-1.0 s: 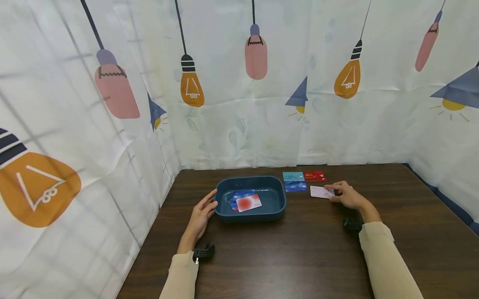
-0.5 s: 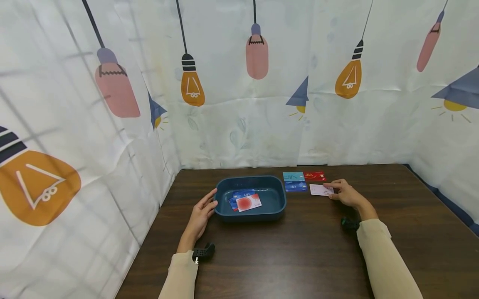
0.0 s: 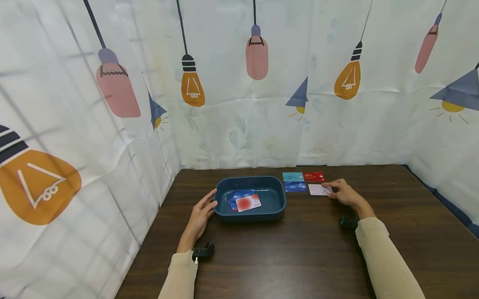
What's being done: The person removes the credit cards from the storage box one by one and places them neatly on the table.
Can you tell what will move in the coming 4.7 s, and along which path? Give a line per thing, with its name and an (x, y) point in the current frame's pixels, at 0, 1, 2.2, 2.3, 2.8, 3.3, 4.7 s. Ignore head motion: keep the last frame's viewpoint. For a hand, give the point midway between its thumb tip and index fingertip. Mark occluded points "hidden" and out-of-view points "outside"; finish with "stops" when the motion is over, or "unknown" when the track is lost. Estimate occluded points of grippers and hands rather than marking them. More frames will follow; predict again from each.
right hand: (321, 191) (318, 190) (318, 189) (318, 189) (322, 183) (312, 176) (243, 193)

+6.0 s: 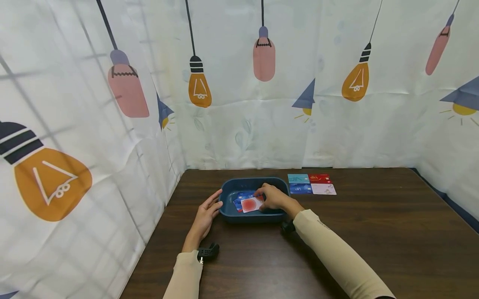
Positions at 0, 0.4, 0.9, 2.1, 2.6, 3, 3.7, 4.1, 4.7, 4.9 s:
white card with red spot: (253, 203) (253, 204) (253, 200) (249, 192) (248, 191) (253, 190) (269, 189) (280, 192) (291, 189) (294, 189)
right hand: (249, 206) (248, 205) (249, 201) (245, 194) (244, 192) (250, 191) (268, 192) (279, 195) (290, 192) (294, 191)

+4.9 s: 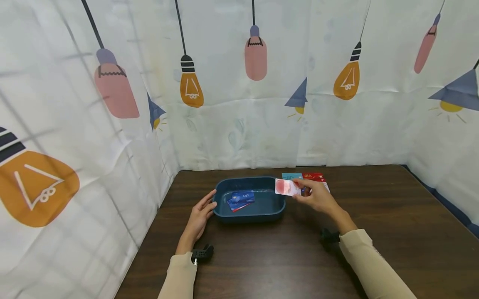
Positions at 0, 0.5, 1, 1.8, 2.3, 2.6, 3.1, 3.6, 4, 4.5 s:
white card with red spot: (288, 188) (295, 186) (299, 187) (301, 193) (300, 199) stops
right hand: (287, 190) (295, 190) (299, 190) (300, 194) (298, 200) stops

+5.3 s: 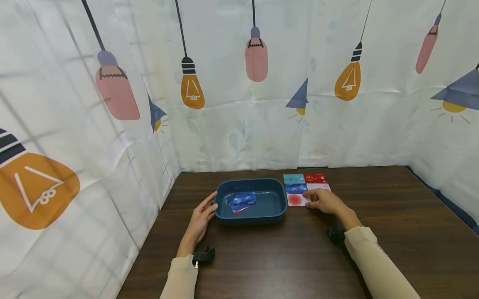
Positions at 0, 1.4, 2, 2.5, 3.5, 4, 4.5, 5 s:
right hand: (298, 202) (260, 197) (242, 197) (241, 200) (242, 204) (242, 203) stops

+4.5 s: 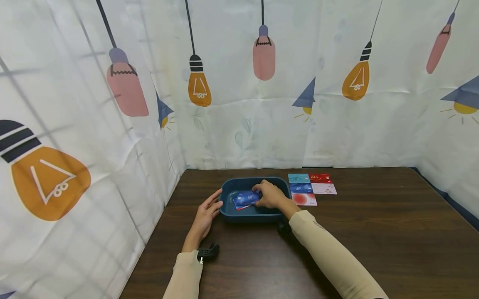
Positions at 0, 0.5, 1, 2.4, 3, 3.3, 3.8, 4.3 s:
blue card: (248, 198) (247, 196) (247, 195) (263, 187) (279, 188) (283, 191) (295, 188) (303, 187)
right hand: (246, 200) (245, 198) (245, 196) (261, 185) (279, 187) (284, 190) (296, 188) (303, 186)

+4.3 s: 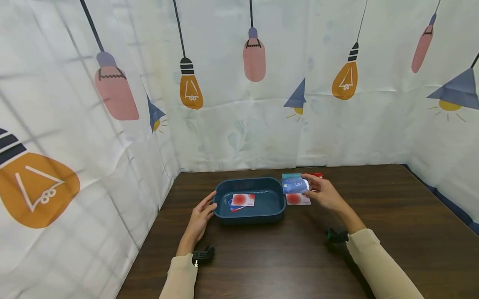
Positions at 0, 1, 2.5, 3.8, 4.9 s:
blue card: (296, 186) (313, 191) (323, 198) stops
right hand: (296, 186) (314, 190) (325, 198) stops

